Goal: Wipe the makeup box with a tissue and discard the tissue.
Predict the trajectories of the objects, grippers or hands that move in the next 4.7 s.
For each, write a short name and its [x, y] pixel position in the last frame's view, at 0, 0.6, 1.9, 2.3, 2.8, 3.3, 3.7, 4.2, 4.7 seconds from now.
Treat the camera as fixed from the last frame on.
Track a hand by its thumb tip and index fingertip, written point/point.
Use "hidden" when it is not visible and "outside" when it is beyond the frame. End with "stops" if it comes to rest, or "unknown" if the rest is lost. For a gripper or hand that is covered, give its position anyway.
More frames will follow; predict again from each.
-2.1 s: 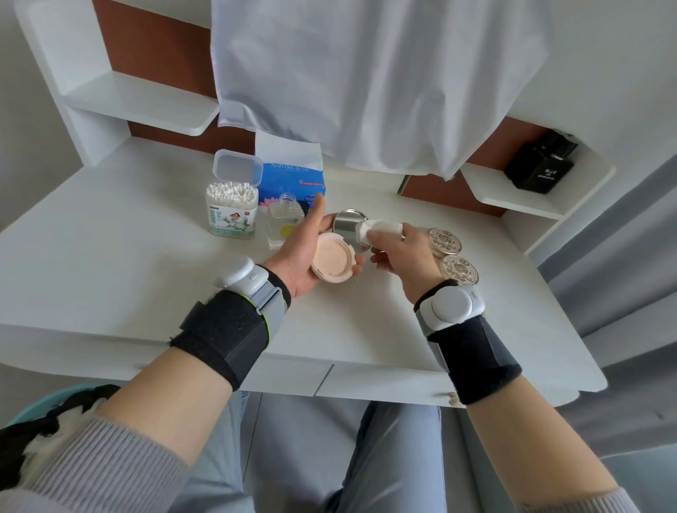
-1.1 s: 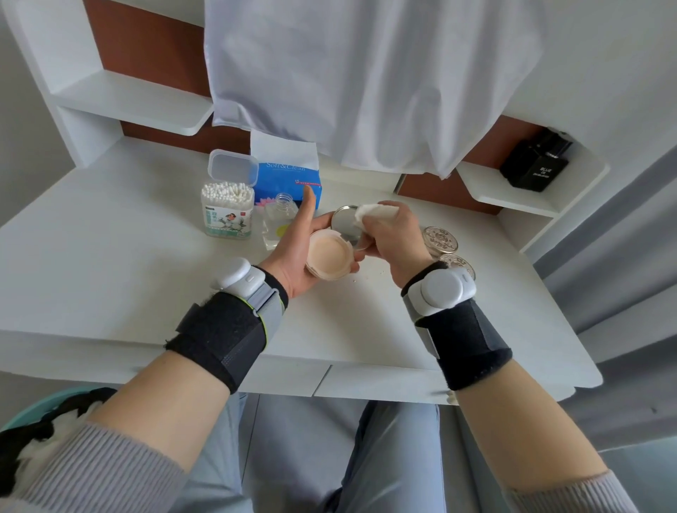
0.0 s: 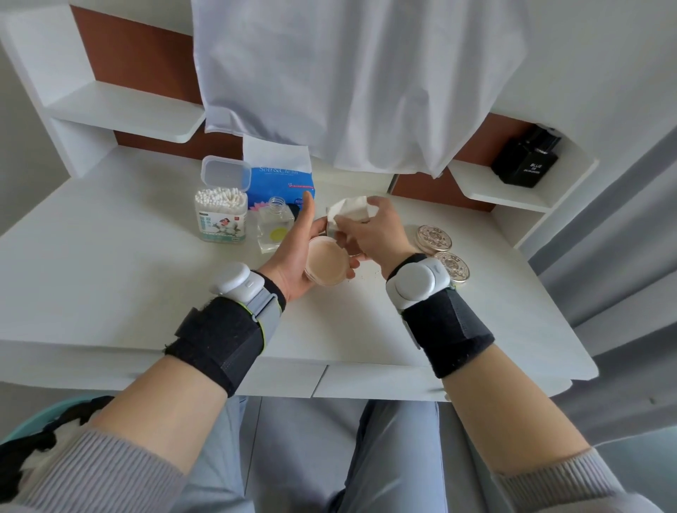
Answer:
round rose-gold makeup compact: [329, 256] [330, 258] [332, 243] [334, 250] [359, 235] [368, 218] [364, 200] [371, 197] [372, 208]
white tissue: [349, 210] [351, 217] [386, 209] [373, 227] [397, 221] [389, 216] [371, 237] [395, 231] [412, 226]
left hand: [314, 193]/[359, 225] [313, 192]/[361, 226] [297, 199]/[337, 216] [299, 209]/[345, 225] [341, 193]/[349, 218] [393, 215]/[358, 216] [384, 191]/[374, 194] [387, 191]/[378, 196] [386, 212]/[372, 205]
right hand: [339, 219]/[367, 202] [337, 227]/[370, 207] [381, 210]/[375, 209] [373, 226]/[375, 227] [395, 222]/[396, 223] [378, 223]/[381, 224] [359, 253]/[351, 259] [366, 243]/[344, 239] [420, 246]/[407, 231]

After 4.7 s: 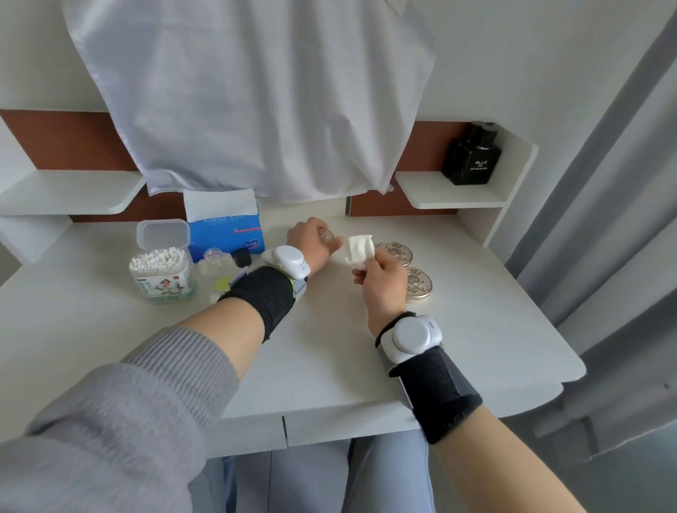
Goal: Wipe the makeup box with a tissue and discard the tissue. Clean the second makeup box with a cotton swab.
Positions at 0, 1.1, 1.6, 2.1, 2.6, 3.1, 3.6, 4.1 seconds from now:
round rose-gold makeup compact: [325, 236] [309, 235] stops
white tissue: [361, 250] [66, 358] outside hidden hidden hidden hidden hidden
round rose-gold makeup compact: [416, 283] [416, 283] [416, 283] [416, 283] [416, 283] [409, 281] [369, 281] [316, 302]
left hand: [339, 238]/[326, 233] [68, 355]/[57, 342] outside outside [291, 334]/[292, 296] [320, 316]/[325, 285] [310, 314]/[316, 290] [306, 322]/[305, 283]
right hand: [373, 268]/[355, 255] [86, 353]/[81, 355] outside [26, 432]/outside [363, 314]/[362, 286] [399, 284]/[418, 275] [356, 291]/[379, 283] [314, 320]/[328, 300]

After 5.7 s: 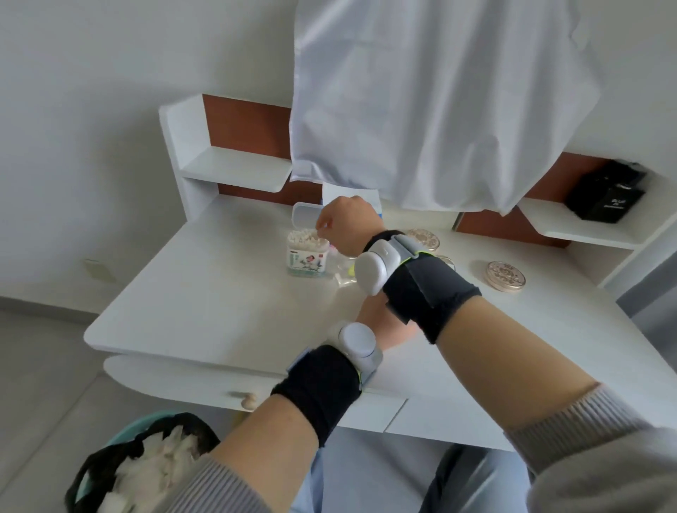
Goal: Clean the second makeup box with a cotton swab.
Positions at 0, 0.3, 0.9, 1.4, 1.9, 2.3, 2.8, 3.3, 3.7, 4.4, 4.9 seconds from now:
round rose-gold makeup compact: [444, 264] [440, 275] [431, 301] [430, 302] [428, 304] [434, 300] [434, 300] [429, 296] [432, 299] stops
white cotton swab: hidden hidden [367, 220] [353, 236] [366, 228] [438, 258] [437, 269] [465, 294] [460, 296] [450, 294] [449, 291]
left hand: [400, 322]/[391, 286] [408, 313]/[394, 288] [427, 314]/[415, 275] [433, 308]/[408, 293] [434, 311]/[411, 278] [419, 258]/[432, 265] [447, 269]/[445, 291] [428, 263]/[415, 252] [424, 256]/[419, 262] [441, 241]/[452, 267] [442, 241]/[452, 268]
right hand: [323, 228]/[317, 230] [321, 226]/[314, 232] [377, 186]/[378, 190] [361, 229]/[358, 232] [382, 209]/[378, 212] [456, 248]/[452, 250] [445, 279]/[449, 281] [478, 302]/[474, 299] [477, 302]/[471, 300] [465, 294]/[460, 293] [466, 289]/[462, 289]

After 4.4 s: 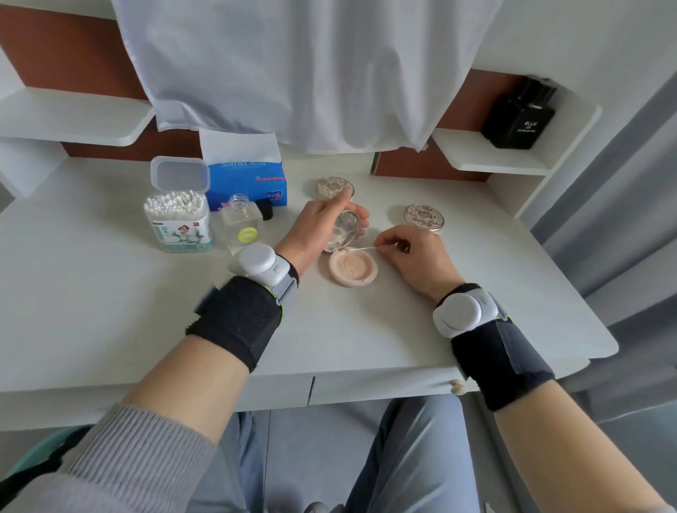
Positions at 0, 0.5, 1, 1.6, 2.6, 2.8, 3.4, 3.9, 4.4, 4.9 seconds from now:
round rose-gold makeup compact: [351, 260] [349, 261] [349, 261] [348, 261] [344, 261] [342, 255] [344, 252] [353, 248] stops
white cotton swab: [366, 249] [365, 245] [363, 246] [377, 262] [379, 261] [380, 267] [381, 262] [370, 257] [359, 252] [364, 252]
left hand: [347, 189]/[364, 218] [347, 188]/[363, 220] [349, 190]/[363, 220] [348, 190]/[360, 222] [347, 191]/[355, 223] [337, 187]/[347, 216] [342, 187]/[345, 212] [345, 196]/[345, 211] [352, 205]/[338, 213] [353, 201]/[337, 213]
right hand: [382, 246]/[376, 246] [382, 240]/[378, 242] [377, 243]/[375, 245] [391, 258]/[389, 262] [394, 261]/[392, 264] [393, 268]/[392, 270] [398, 264]/[393, 265] [408, 246]/[404, 241] [372, 255]/[372, 255] [379, 256]/[379, 259]

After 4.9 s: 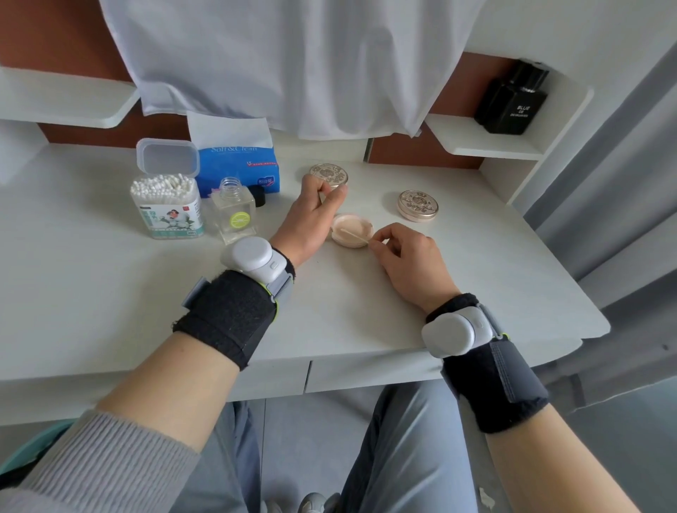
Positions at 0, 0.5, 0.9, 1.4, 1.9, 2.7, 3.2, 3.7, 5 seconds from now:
white cotton swab: [360, 237] [384, 241] [368, 251] [357, 251] [362, 246] [379, 230] [387, 231] [391, 224] [375, 227]
right hand: [375, 240]/[375, 244] [402, 240]/[400, 243] [382, 254]/[379, 255] [371, 249]/[372, 250] [374, 242]/[373, 247] [390, 231]/[390, 235] [403, 235]/[402, 238] [406, 233]/[399, 228] [389, 233]/[382, 223]

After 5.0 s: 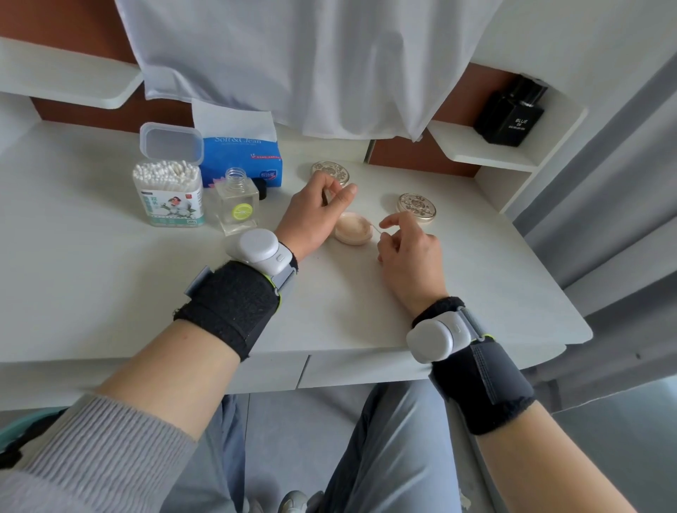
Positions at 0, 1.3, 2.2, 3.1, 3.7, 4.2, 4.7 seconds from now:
round rose-gold makeup compact: [350, 227] [358, 234] [356, 236] [314, 254] stops
white cotton swab: [376, 227] [393, 237] [387, 232] [361, 202] [279, 168] [237, 165] [232, 175]
left hand: [352, 185]/[339, 194] [338, 175]/[348, 188] [334, 173]/[346, 187] [347, 206]/[350, 200] [278, 188]/[281, 185] [180, 189]/[193, 190] [204, 188]/[218, 201]
right hand: [389, 234]/[383, 223] [413, 240]/[394, 233] [416, 239]/[394, 230] [377, 222]/[370, 214] [275, 168]/[276, 172] [240, 146]/[239, 152] [232, 167]/[234, 170]

